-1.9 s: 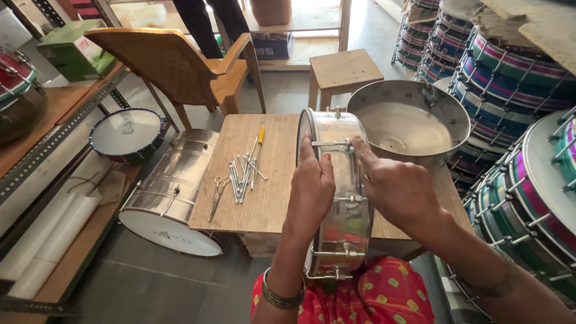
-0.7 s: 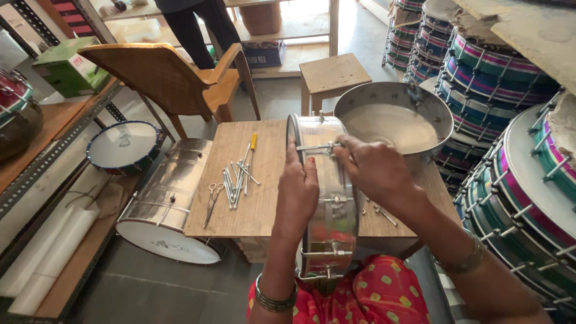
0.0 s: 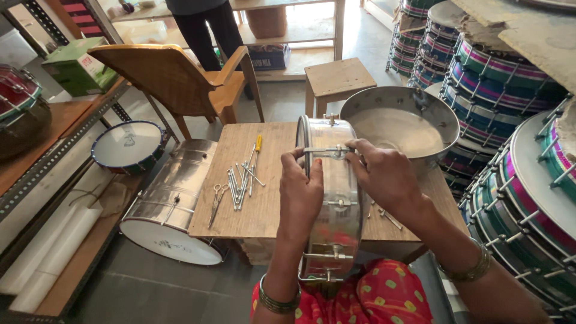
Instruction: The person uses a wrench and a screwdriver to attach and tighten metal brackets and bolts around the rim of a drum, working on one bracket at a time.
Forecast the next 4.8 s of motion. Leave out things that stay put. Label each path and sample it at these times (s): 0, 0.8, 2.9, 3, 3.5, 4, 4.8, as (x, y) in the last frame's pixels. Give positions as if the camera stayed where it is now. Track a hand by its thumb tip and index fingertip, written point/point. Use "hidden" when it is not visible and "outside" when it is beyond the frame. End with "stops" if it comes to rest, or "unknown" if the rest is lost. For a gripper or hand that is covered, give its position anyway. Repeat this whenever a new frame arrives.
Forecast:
shiny steel drum with white head: (329, 196) (325, 198) hidden hidden hidden (289, 188) (302, 196)
steel hooked tension bolt: (326, 150) (320, 156) hidden hidden hidden hidden (288, 145)
steel hooked tension bolt: (338, 202) (325, 215) hidden hidden hidden hidden (291, 197)
left hand: (317, 160)/(300, 150) (309, 169)/(294, 161) unknown

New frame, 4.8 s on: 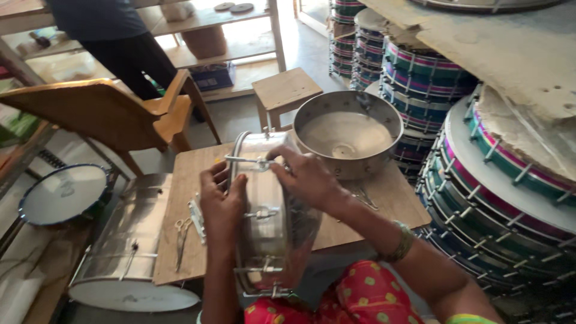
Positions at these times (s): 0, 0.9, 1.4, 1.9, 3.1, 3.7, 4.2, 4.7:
shiny steel drum with white head: (272, 212) (275, 205) (292, 208) (303, 200) (291, 186) (285, 188) (293, 186) (301, 187)
small steel wrench: hidden hidden hidden hidden (323, 150) (300, 146) (312, 143) (324, 143)
steel hooked tension bolt: (249, 160) (278, 137) (251, 136) (347, 135) hidden hidden hidden hidden
steel hooked tension bolt: (260, 214) (271, 208) (292, 203) (301, 201) (293, 167) (289, 168) (306, 171) (309, 170)
left hand: (242, 174)/(226, 164) (247, 171)/(249, 150) (269, 167)/(270, 152) (312, 194)/(296, 185) (294, 169)/(286, 166) (294, 168)/(284, 165) (310, 173)/(300, 166) (312, 172)/(302, 168)
right hand: (271, 166)/(271, 157) (291, 123)/(286, 117) (251, 138)/(243, 131) (344, 141)/(341, 130) (331, 91)/(326, 88) (281, 105)/(288, 112) (294, 111)/(299, 117) (317, 118)/(321, 113)

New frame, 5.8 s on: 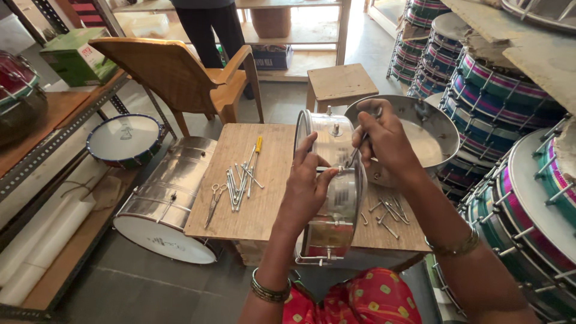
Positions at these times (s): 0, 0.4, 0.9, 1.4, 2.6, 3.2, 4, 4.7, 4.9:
shiny steel drum with white head: (330, 186) (327, 185) (313, 182) (321, 188) (327, 191) stops
small steel wrench: (362, 142) (352, 153) (354, 151) (335, 153) (351, 154) (357, 148) (402, 211) hidden hidden
steel hooked tension bolt: (333, 169) (331, 170) (312, 164) (321, 174) (324, 180) (329, 183) (327, 176) stops
left hand: (336, 170)/(325, 167) (333, 171)/(322, 166) (316, 164)/(304, 163) (324, 174)/(313, 172) (326, 180)/(315, 177) (329, 182)/(319, 180) (329, 175)/(319, 173) stops
right hand: (363, 113)/(360, 109) (351, 125)/(351, 122) (371, 128)/(368, 118) (329, 128)/(324, 127) (353, 126)/(348, 122) (352, 123)/(348, 121) (342, 215)/(341, 208) (346, 178)/(346, 171) (344, 178)/(344, 170)

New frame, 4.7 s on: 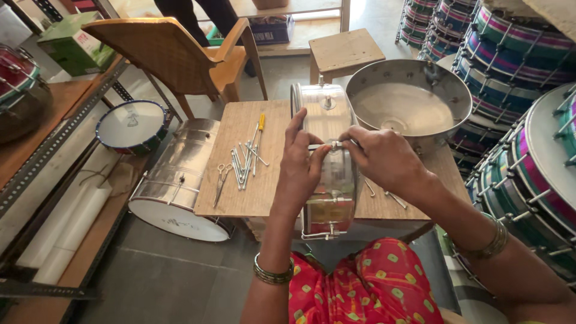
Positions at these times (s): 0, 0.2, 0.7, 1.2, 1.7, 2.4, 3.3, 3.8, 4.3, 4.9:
shiny steel drum with white head: (325, 160) (323, 159) (325, 160) (321, 157) (325, 156) (331, 151) (330, 150) (327, 151) (328, 153) (331, 149)
steel hooked tension bolt: (325, 146) (324, 145) (329, 144) (320, 140) (318, 139) (324, 133) (322, 131) (322, 130) stops
left hand: (328, 145)/(317, 143) (328, 144)/(318, 142) (331, 144)/(320, 142) (325, 140)/(314, 138) (326, 139)/(300, 121) (324, 134)/(304, 124) (322, 131)/(301, 127) (322, 131)/(302, 127) (323, 132)/(302, 127) (326, 129)/(304, 125)
right hand: (344, 145)/(345, 138) (342, 145)/(343, 137) (344, 153)/(343, 127) (348, 163)/(341, 124) (340, 147)/(343, 138) (343, 144)/(349, 132) (345, 182)/(343, 145) (343, 142)/(351, 129) (347, 140)/(352, 122) (346, 147)/(351, 118)

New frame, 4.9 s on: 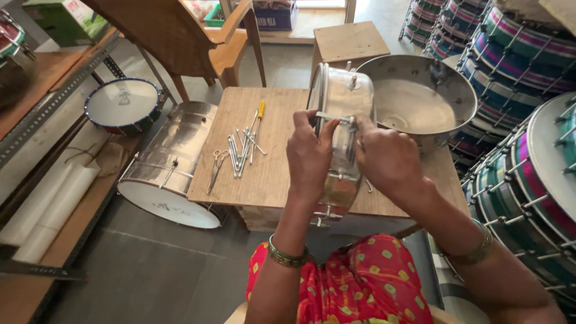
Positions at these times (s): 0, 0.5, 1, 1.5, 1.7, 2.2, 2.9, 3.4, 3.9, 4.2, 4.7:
shiny steel drum with white head: (340, 142) (332, 135) (329, 133) (332, 138) (335, 137) (340, 138) (345, 145) (347, 142) (342, 143) (339, 140) (338, 141)
steel hooked tension bolt: (335, 118) (337, 117) (333, 113) (331, 113) (332, 113) (337, 109) (345, 115) (347, 111) (337, 114) (332, 111) (330, 110)
left hand: (337, 120)/(314, 115) (338, 118)/(314, 113) (332, 114)/(308, 111) (328, 115)/(306, 111) (328, 113)/(307, 110) (336, 110)/(313, 107) (341, 113)/(320, 109) (336, 105)/(318, 110) (325, 107)/(309, 109) (316, 105)/(303, 113) (310, 109)/(302, 107)
right hand: (356, 141)/(363, 111) (358, 140)/(364, 108) (358, 133)/(364, 103) (359, 128)/(358, 105) (359, 151)/(358, 120) (359, 121)/(359, 106) (367, 120)/(373, 116) (366, 121)/(368, 109) (360, 120)/(362, 107) (357, 117)/(356, 108) (350, 115)/(350, 102)

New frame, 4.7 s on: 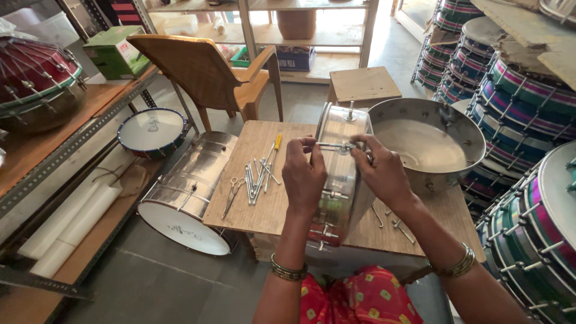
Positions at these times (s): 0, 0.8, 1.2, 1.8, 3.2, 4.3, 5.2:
shiny steel drum with white head: (342, 174) (347, 176) (340, 172) (344, 178) (324, 172) (324, 193) (334, 192)
small steel wrench: hidden hidden hidden hidden hidden (412, 206) (374, 147)
steel hooked tension bolt: (336, 146) (341, 147) (355, 147) (326, 138) (402, 211) hidden hidden
left hand: (318, 145)/(310, 142) (334, 151)/(319, 136) (321, 149)/(323, 141) (329, 153)/(329, 143) (329, 203)/(307, 196) (313, 176)/(306, 170) (337, 178)/(329, 170)
right hand: (353, 151)/(354, 140) (363, 148)/(362, 140) (375, 153)/(374, 146) (324, 136)/(334, 130) (396, 207)/(397, 209) (414, 202)/(416, 201) (379, 115)/(379, 105)

